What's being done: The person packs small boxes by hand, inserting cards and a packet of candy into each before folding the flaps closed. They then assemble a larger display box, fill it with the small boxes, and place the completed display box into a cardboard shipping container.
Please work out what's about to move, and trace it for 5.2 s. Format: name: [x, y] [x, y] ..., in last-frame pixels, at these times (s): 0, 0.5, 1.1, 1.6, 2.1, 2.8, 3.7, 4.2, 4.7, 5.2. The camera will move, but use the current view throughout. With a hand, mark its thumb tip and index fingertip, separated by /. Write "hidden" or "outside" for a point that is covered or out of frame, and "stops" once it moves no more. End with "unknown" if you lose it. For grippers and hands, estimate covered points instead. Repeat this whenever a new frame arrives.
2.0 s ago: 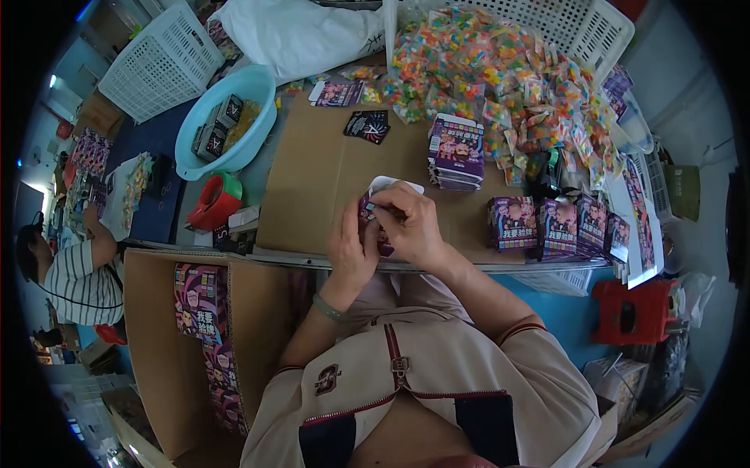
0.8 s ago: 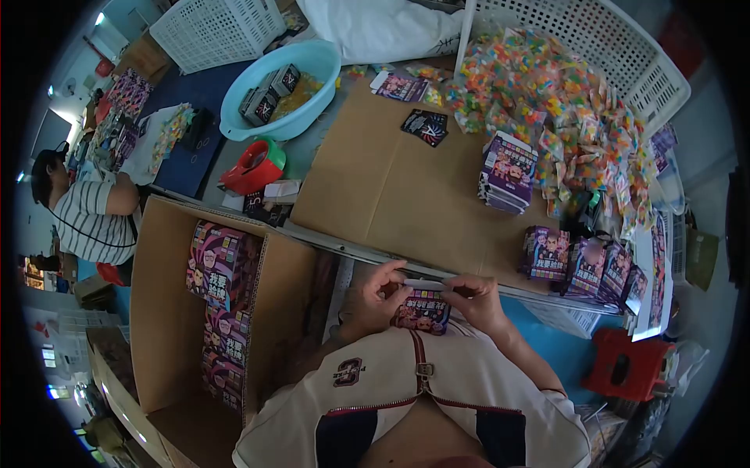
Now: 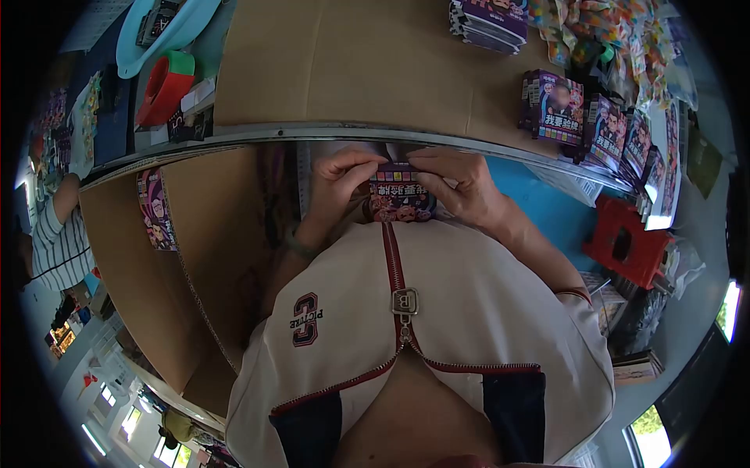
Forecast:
small purple printed box: [400, 194] [332, 119] [290, 89] [286, 84] [289, 85] [310, 82] [303, 84] [303, 98] stops
black playing card: outside outside outside outside outside hidden [364, 21] [299, 75] [306, 67] [300, 74]
clear packet of colorful candy: hidden hidden outside outside outside hidden [383, 37] [299, 82] hidden hidden
left hand: [375, 169]/[384, 165] [292, 106]/[301, 94] [338, 84]/[256, 76] [337, 81]/[255, 72] [338, 83]/[261, 73] [348, 100]/[289, 57] [348, 92]/[274, 64] [353, 88]/[270, 73] [356, 91]/[277, 73] [353, 98]/[279, 81]
right hand: [424, 174]/[414, 162] [380, 121]/[342, 103] outside outside outside [343, 86]/[322, 57] [389, 30]/[379, 9] [309, 62]/[284, 55] [343, 92]/[333, 59] [339, 88]/[316, 64]

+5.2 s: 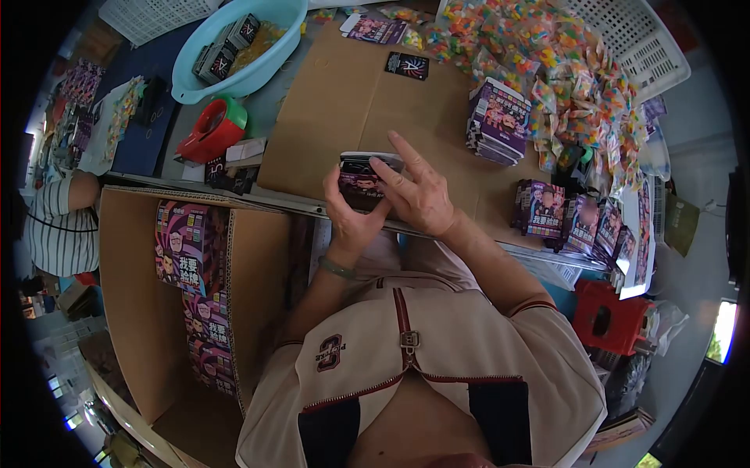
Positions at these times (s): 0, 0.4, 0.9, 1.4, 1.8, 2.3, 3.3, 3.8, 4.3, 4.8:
small purple printed box: [364, 184] [369, 183] [371, 188] [373, 189] [394, 183] [556, 210] stops
small purple printed box: [502, 112] [502, 112] [502, 112] [502, 112] [502, 112] [502, 112] [492, 133] [429, 222] [430, 280] [437, 282]
left hand: [390, 194]/[339, 167] [351, 185]/[332, 168] [344, 182]/[340, 172] [357, 185]/[357, 173] [372, 170]/[376, 159] [552, 182]/[547, 173] [480, 121]/[465, 85] [405, 194]/[409, 184] [414, 256]/[411, 244] [427, 258]/[429, 253]
right hand: [386, 185]/[376, 163] [392, 179]/[397, 161] [393, 190]/[393, 171] [388, 192]/[383, 176] [414, 198]/[414, 168] [602, 244]/[604, 235] [480, 103]/[484, 96] [449, 202]/[454, 189] [451, 270]/[449, 257] [459, 264]/[457, 260]

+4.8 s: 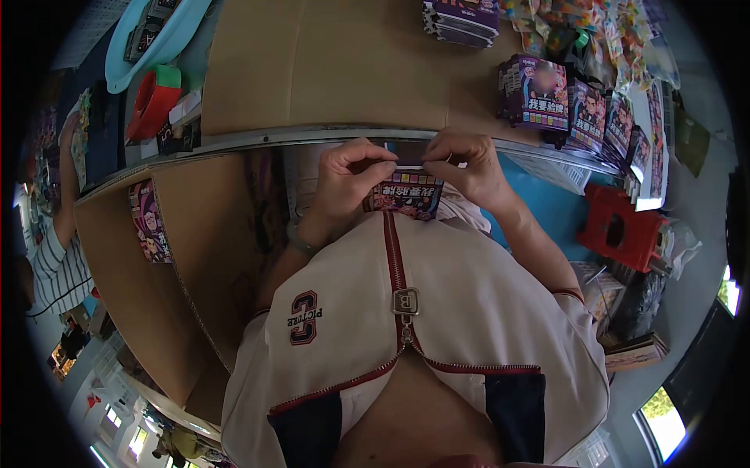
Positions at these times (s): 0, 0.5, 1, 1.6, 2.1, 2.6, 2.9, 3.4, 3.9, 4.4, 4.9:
small purple printed box: [407, 194] [398, 191] [333, 137] [276, 92] [284, 99] [285, 95] [283, 79] [276, 76] [274, 74] [275, 70] [270, 84]
black playing card: outside outside outside outside outside outside outside [243, 75] [262, 66] [263, 66] hidden
clear packet of colorful candy: hidden hidden hidden hidden outside outside outside [246, 83] hidden hidden hidden
left hand: [389, 166]/[391, 160] [379, 178]/[379, 159] [286, 109]/[293, 102] [304, 79]/[219, 88] [306, 89]/[220, 89] [305, 86]/[225, 87] [299, 77]/[214, 85] [297, 75]/[217, 80] [295, 71]/[214, 78] [271, 94]/[231, 86] [242, 101]/[233, 94]
right hand: [432, 168]/[427, 163] [424, 176]/[419, 161] [371, 133]/[329, 112] [324, 48]/[307, 44] outside outside outside [266, 59]/[237, 60] [295, 56]/[276, 32] [287, 64]/[281, 41] [290, 69]/[280, 58]

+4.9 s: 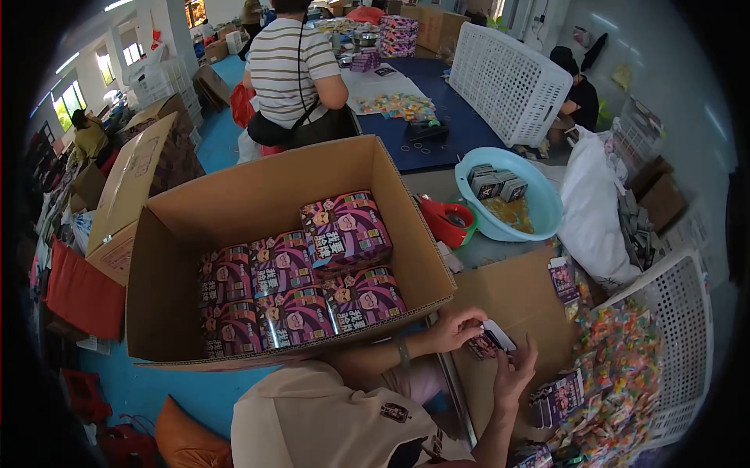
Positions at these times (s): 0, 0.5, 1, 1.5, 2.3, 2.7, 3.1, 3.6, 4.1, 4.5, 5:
small purple printed box: [489, 340] [491, 349] [490, 347] [543, 447] outside stops
left hand: [481, 332]/[486, 325] [484, 339]/[492, 332] [475, 339]/[485, 331] [551, 415]/[558, 411] [553, 444]/[553, 441] [551, 431]/[550, 430] [552, 429]/[551, 428] [553, 429]/[553, 429] [551, 433]/[550, 432] [549, 426]/[547, 425] [576, 451]/[575, 450]
right hand: [502, 352]/[509, 344] [495, 358]/[500, 348] [493, 358]/[497, 349] outside unknown

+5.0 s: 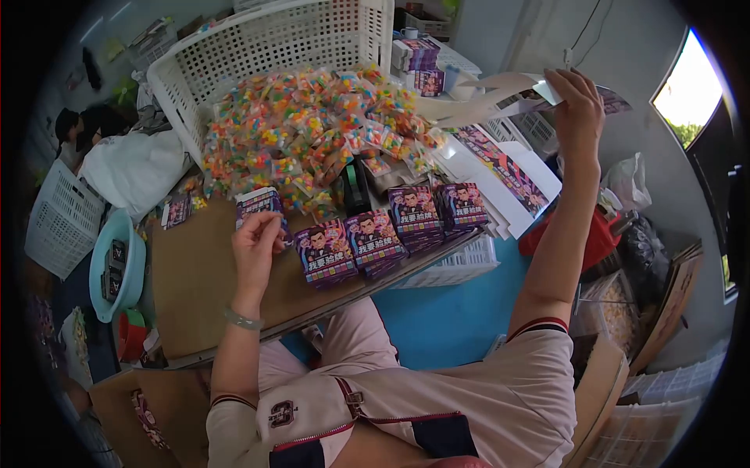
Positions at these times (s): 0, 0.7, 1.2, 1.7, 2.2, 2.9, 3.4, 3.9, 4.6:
large printed display box: [527, 96] [95, 309] [92, 364] [103, 393] [91, 340] [163, 328] [155, 323] [158, 329] [176, 320]
left hand: [275, 219]/[280, 216] [70, 286]/[88, 255] [80, 325]/[86, 310] [118, 356]/[94, 337] [93, 356]/[77, 338] [136, 336]/[141, 339] [209, 353]/[183, 333] [204, 347]/[192, 332] [198, 331]/[194, 323]
right hand: [564, 96]/[548, 70] [193, 309]/[161, 305] [145, 373]/[118, 304] [173, 395]/[142, 331] [173, 318]/[165, 296] [170, 247]/[175, 235] [192, 289]/[191, 284] [183, 292]/[162, 281] [191, 268]/[177, 261]

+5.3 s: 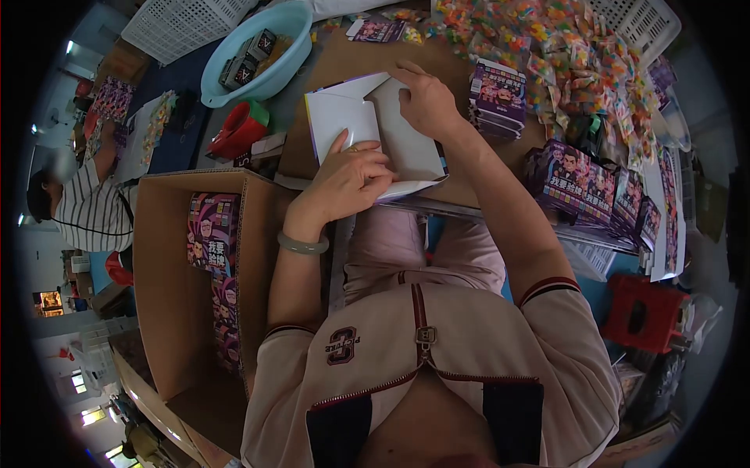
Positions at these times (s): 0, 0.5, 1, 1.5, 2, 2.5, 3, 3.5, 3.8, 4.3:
large printed display box: [376, 138] [375, 134] [338, 65] [369, 139] [376, 136] [377, 138] [381, 140] [378, 144] [379, 144] [374, 138]
left hand: [387, 179]/[384, 181] [333, 144]/[310, 127] [309, 154]/[268, 129] [316, 161]/[314, 140] [369, 159]/[389, 147] [376, 163]/[392, 154] [374, 155]/[383, 154] [361, 144]/[372, 115] [363, 168]/[364, 137] [349, 134]/[348, 136]
right hand: [406, 94]/[391, 72] [400, 91]/[392, 68] [454, 83]/outside [450, 147]/[430, 134] [426, 179]/[411, 180] [418, 176]/[393, 174] [422, 186]/[395, 186] [406, 141]/[390, 118] [410, 167]/[401, 138] [399, 178]/[390, 170]

